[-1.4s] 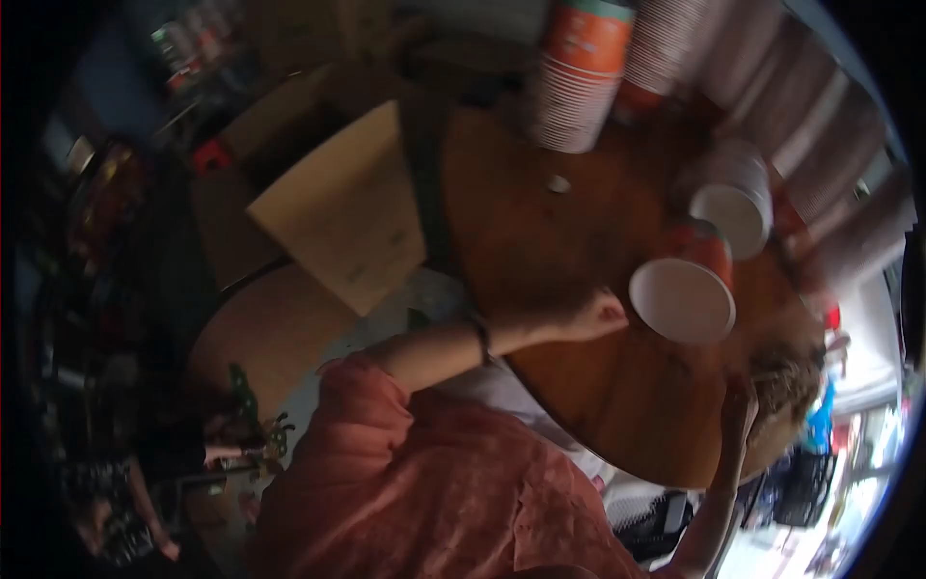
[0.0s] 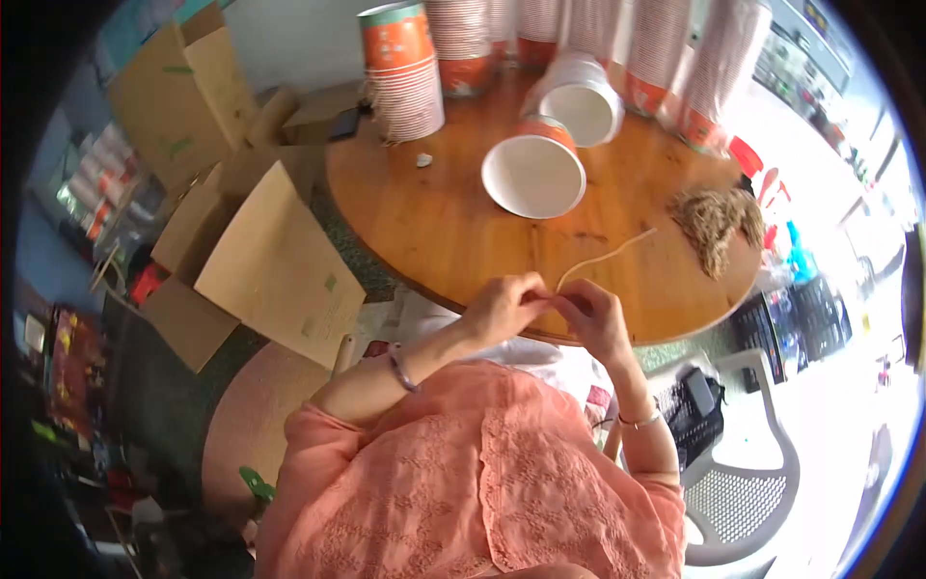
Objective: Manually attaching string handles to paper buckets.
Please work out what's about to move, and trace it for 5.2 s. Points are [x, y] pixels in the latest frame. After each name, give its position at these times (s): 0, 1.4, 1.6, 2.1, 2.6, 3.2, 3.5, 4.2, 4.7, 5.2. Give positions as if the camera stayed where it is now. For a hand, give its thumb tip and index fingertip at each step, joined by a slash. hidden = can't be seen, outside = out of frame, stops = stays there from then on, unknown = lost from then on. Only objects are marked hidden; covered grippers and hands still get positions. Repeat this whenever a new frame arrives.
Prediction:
orange Halloween paper bucket: [534, 168] [507, 137] [526, 135] [533, 135] [528, 136] [534, 125] [525, 128] [506, 123] [526, 129] [534, 131]
piece of twine: [600, 258] [630, 231] [614, 234] [603, 213] [601, 216] [602, 217] [602, 218] [615, 225] [628, 220] [581, 206]
left hand: [550, 304]/[544, 298] [540, 193]/[530, 166] [524, 191]/[524, 171] [512, 197]/[516, 182] [526, 210]/[527, 191] [530, 199]/[535, 173] [522, 187]/[532, 177] [545, 165]/[549, 158] [561, 175]/[563, 172] [561, 178]/[563, 185]
right hand: [559, 300]/[561, 299] [559, 170]/[556, 172] [544, 175]/[541, 172] [541, 183]/[539, 178] [539, 192]/[542, 187] [536, 193]/[541, 186] [534, 194]/[541, 182] [554, 192]/[552, 192] [574, 184]/[574, 180] [578, 180]/[582, 183]

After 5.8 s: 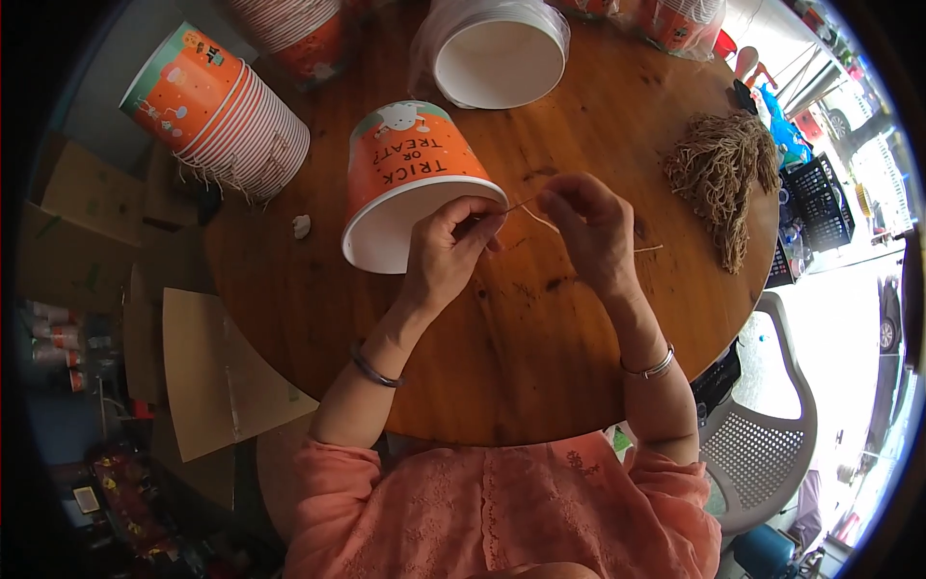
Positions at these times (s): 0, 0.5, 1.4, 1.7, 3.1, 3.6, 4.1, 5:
orange Halloween paper bucket: [417, 182] [410, 189] [424, 180] [421, 181] [428, 181] [425, 183] [431, 184] [472, 235]
piece of twine: [547, 223] [639, 253] [631, 258] [636, 256] [527, 250] [552, 247] [529, 234] [504, 309]
left hand: [500, 214]/[505, 212] [509, 226]/[519, 228] [498, 218]/[504, 208] [507, 227]/[510, 222] [498, 221]/[508, 216] [500, 221]/[501, 220] [521, 242]/[524, 220] [483, 276]/[486, 274]
right hand: [542, 202]/[544, 193] [525, 238]/[524, 230] [522, 238]/[526, 233] [530, 230]/[529, 227] [531, 224]/[532, 219] [557, 203]/[557, 204] [539, 220]/[537, 221] [701, 222]/[702, 191]

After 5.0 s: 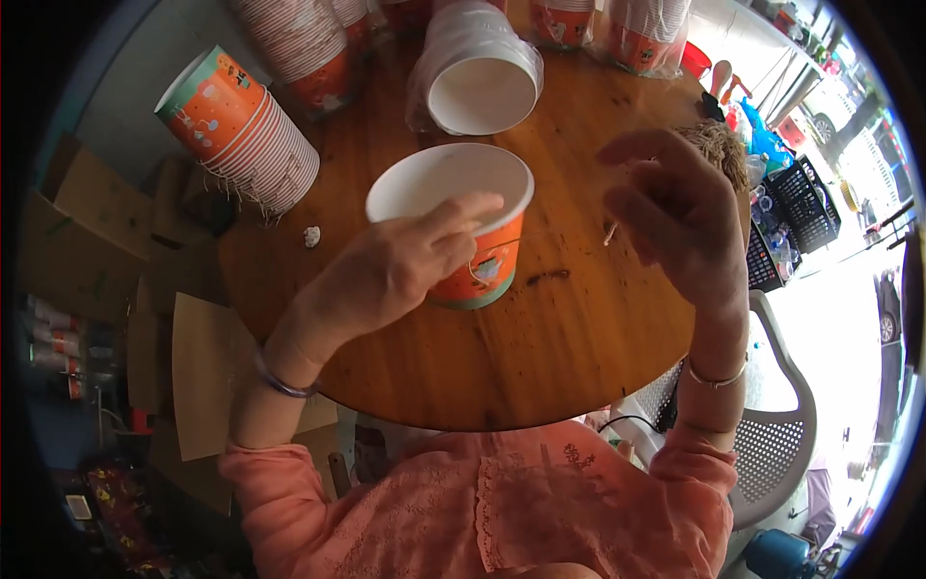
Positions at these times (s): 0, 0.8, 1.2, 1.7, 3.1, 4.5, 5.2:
orange Halloween paper bucket: [456, 217] [519, 250] [469, 217] [496, 203] [496, 203] [491, 203] [490, 226]
piece of twine: [480, 268] [548, 262] [569, 206] [528, 180] [478, 285] [496, 288] [565, 154]
left hand: [466, 253]/[468, 250] [462, 292]/[468, 299] [390, 191]/[398, 186] [490, 292]/[511, 261] [478, 356]/[465, 342] [403, 188]/[424, 180] [404, 164]/[424, 141]
right hand: [623, 183]/[620, 160] [628, 210]/[621, 195] [610, 223]/[611, 245] [579, 204]/[566, 228] [503, 340]/[498, 342] [577, 320]/[574, 319] [704, 62]/[675, 52]

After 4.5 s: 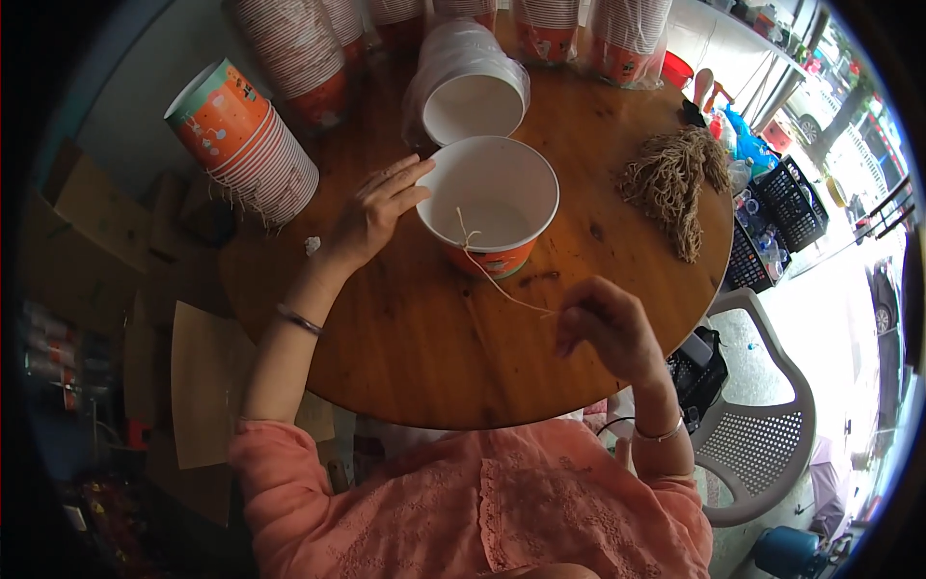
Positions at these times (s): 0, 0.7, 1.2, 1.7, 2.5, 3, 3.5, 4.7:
orange Halloween paper bucket: [489, 204] [489, 223] [487, 217] [488, 217] [516, 226] [506, 223] [507, 216] [464, 239]
piece of twine: [495, 282] [555, 155] [560, 145] [550, 176] [531, 192] [535, 199] [518, 191] [494, 242]
left hand: [407, 193]/[427, 186] [409, 170]/[427, 149] [496, 284]/[507, 259] [419, 264]/[434, 235] [500, 270]/[510, 244] [496, 277]/[495, 268] [504, 283]/[502, 275] [476, 255]/[477, 254]
right hand: [571, 310]/[568, 310] [674, 67]/[649, 60] [658, 64]/[640, 65] [647, 168]/[639, 165] [529, 265]/[524, 264] [511, 274]/[514, 271] [528, 237]/[530, 228] [523, 250]/[514, 232]

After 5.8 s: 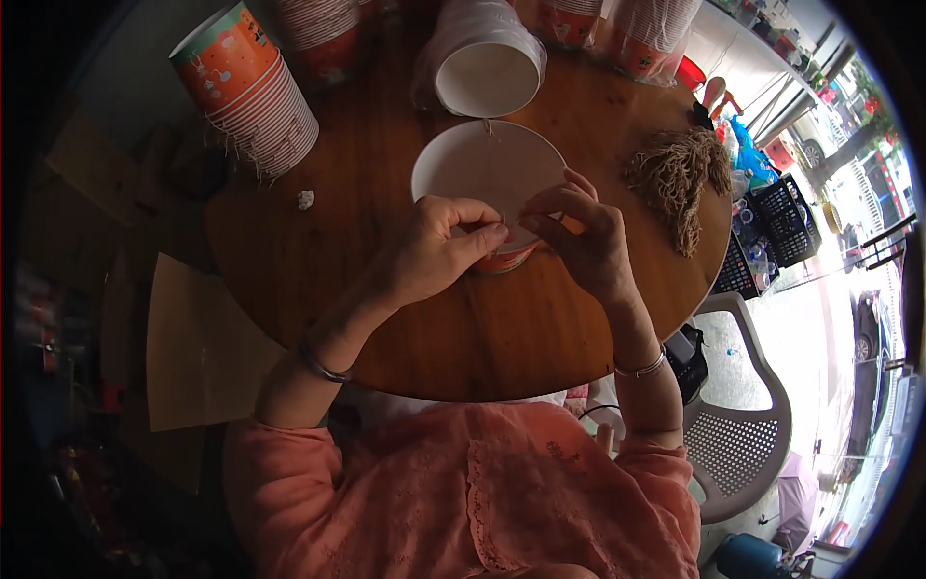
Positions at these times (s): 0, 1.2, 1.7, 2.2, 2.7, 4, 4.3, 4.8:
orange Halloween paper bucket: [489, 188] [489, 188] [489, 188] [489, 188] [489, 188] [489, 188] [489, 188] [487, 216]
piece of twine: [508, 220] [514, 174] [513, 179] [512, 183] [500, 182] [515, 187] [518, 248] [513, 258]
left hand: [505, 231]/[506, 231] [454, 227]/[466, 228] [454, 224]/[463, 219] [455, 232]/[456, 223] [450, 227]/[466, 231] [493, 245]/[488, 230] [466, 286]/[463, 287] [477, 291]/[474, 285]
right hand: [530, 223]/[533, 212] [487, 226]/[478, 232] [482, 229]/[478, 227] [481, 237]/[481, 232] [483, 232]/[479, 223] [503, 223]/[510, 216] [585, 158]/[588, 149] [585, 201]/[570, 217]

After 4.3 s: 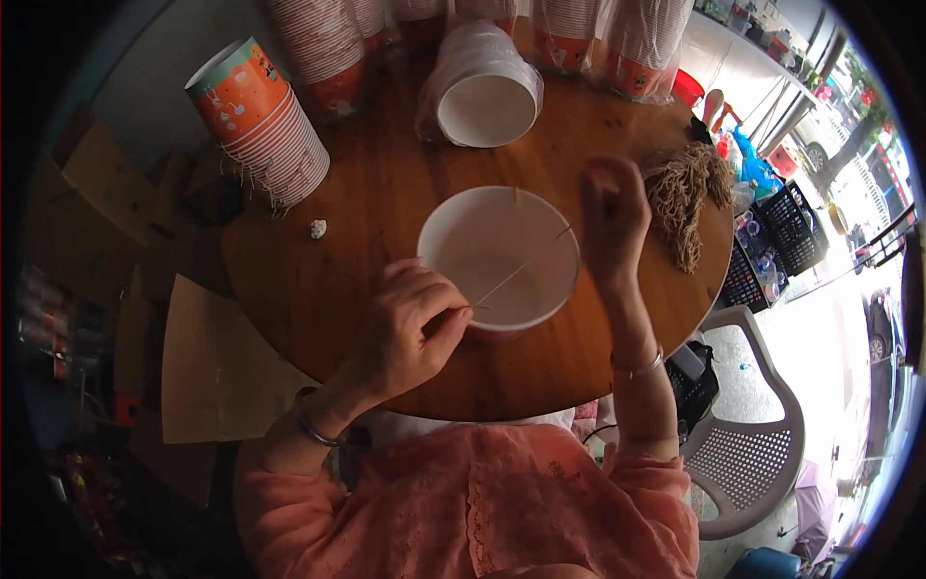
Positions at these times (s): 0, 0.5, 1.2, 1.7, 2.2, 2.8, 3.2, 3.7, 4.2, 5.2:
orange Halloween paper bucket: [498, 258] [487, 241] [253, 21] [230, 70] [243, 85] [242, 85] [242, 85] [460, 203] [467, 218] [467, 218]
piece of twine: [518, 271] [515, 281] [310, 176] [226, 138] hidden hidden hidden hidden hidden hidden
orange Halloween paper bucket: [486, 110] [486, 110] [486, 110] [486, 110] [486, 110] [482, 112] [491, 116] [463, 201] [470, 220] [470, 220]
left hand: [468, 307]/[464, 307] [479, 312]/[476, 306] [205, 76]/[208, 79] [178, 89]/[164, 92] [234, 78]/[213, 58] [443, 125]/[431, 122] [450, 119]/[436, 123] [406, 205]/[404, 190] [395, 264]/[373, 222] [482, 325]/[488, 353]
right hand: [578, 181]/[580, 172] [583, 223]/[569, 239] [505, 264]/[494, 251] [537, 239]/[528, 227] [544, 131]/[550, 123] [527, 110]/[539, 110] [536, 116]/[541, 113] [579, 217]/[579, 207] [641, 190]/[639, 183] [518, 327]/[516, 320]

